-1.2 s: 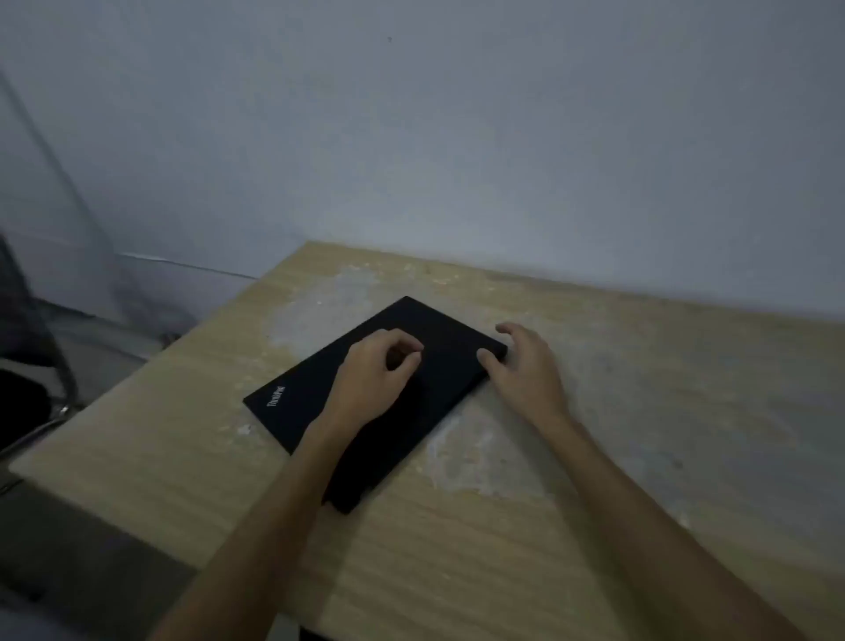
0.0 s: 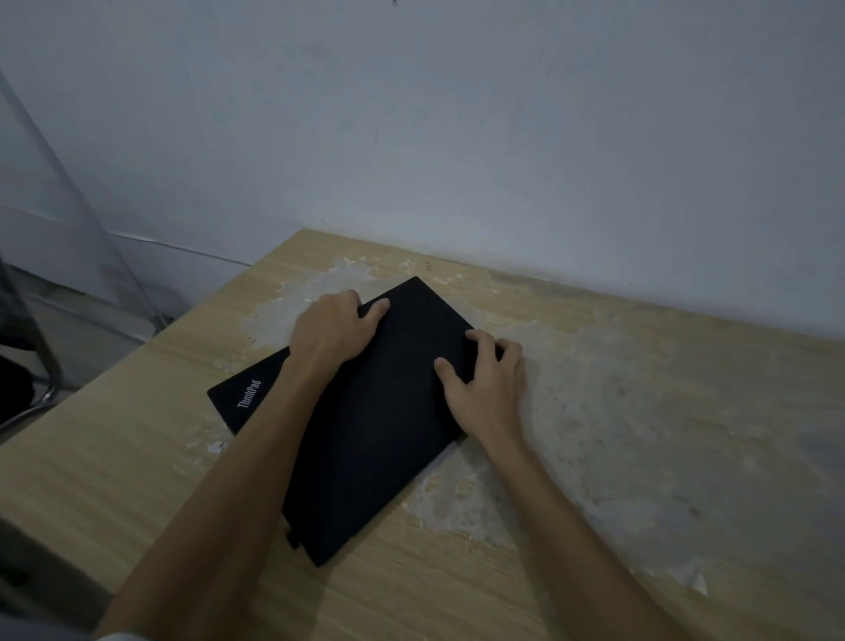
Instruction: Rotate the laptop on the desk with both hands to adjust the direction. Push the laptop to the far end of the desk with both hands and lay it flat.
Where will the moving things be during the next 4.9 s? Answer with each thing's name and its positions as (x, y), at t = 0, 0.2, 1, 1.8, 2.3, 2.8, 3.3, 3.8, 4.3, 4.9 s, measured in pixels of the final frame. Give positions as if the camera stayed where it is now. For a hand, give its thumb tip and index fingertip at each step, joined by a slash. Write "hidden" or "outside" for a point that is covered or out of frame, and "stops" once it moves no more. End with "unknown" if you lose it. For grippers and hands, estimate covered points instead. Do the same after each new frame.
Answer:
black ThinkPad laptop: (363, 407) (364, 415) (496, 391) (541, 411) (542, 319) (597, 332) (654, 393) (637, 397) (628, 402) (634, 404)
left hand: (384, 297)/(353, 323) (376, 295)/(346, 342) (445, 279)/(448, 298) (531, 231)/(473, 285) (413, 194)/(410, 263) (459, 248)/(472, 273) (561, 310)/(559, 309) (552, 321)/(545, 320) (551, 332)/(540, 332) (609, 395)/(590, 345)
right hand: (437, 360)/(463, 338) (441, 354)/(462, 331) (569, 294)/(565, 268) (575, 293)/(567, 267) (663, 246)/(692, 240) (697, 260)/(739, 260) (746, 340)/(768, 346) (731, 354)/(746, 368) (719, 364)/(726, 375) (666, 391)/(696, 367)

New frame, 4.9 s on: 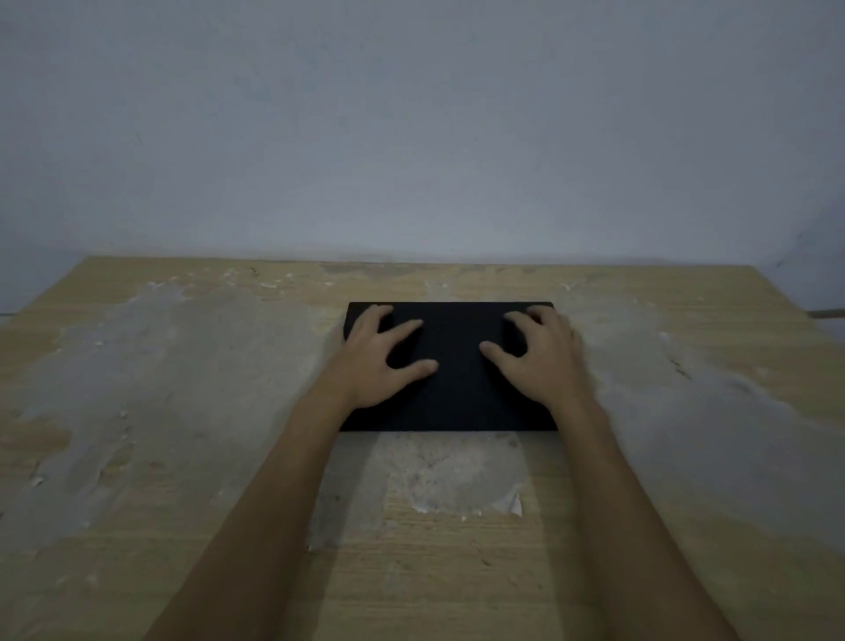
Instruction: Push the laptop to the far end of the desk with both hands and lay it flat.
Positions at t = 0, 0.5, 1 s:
black ThinkPad laptop: (452, 363) (453, 363) (453, 322)
left hand: (434, 361)/(416, 317) (449, 436)/(444, 334) (441, 372)/(429, 323)
right hand: (483, 343)/(506, 314) (460, 448)/(459, 332) (440, 377)/(451, 325)

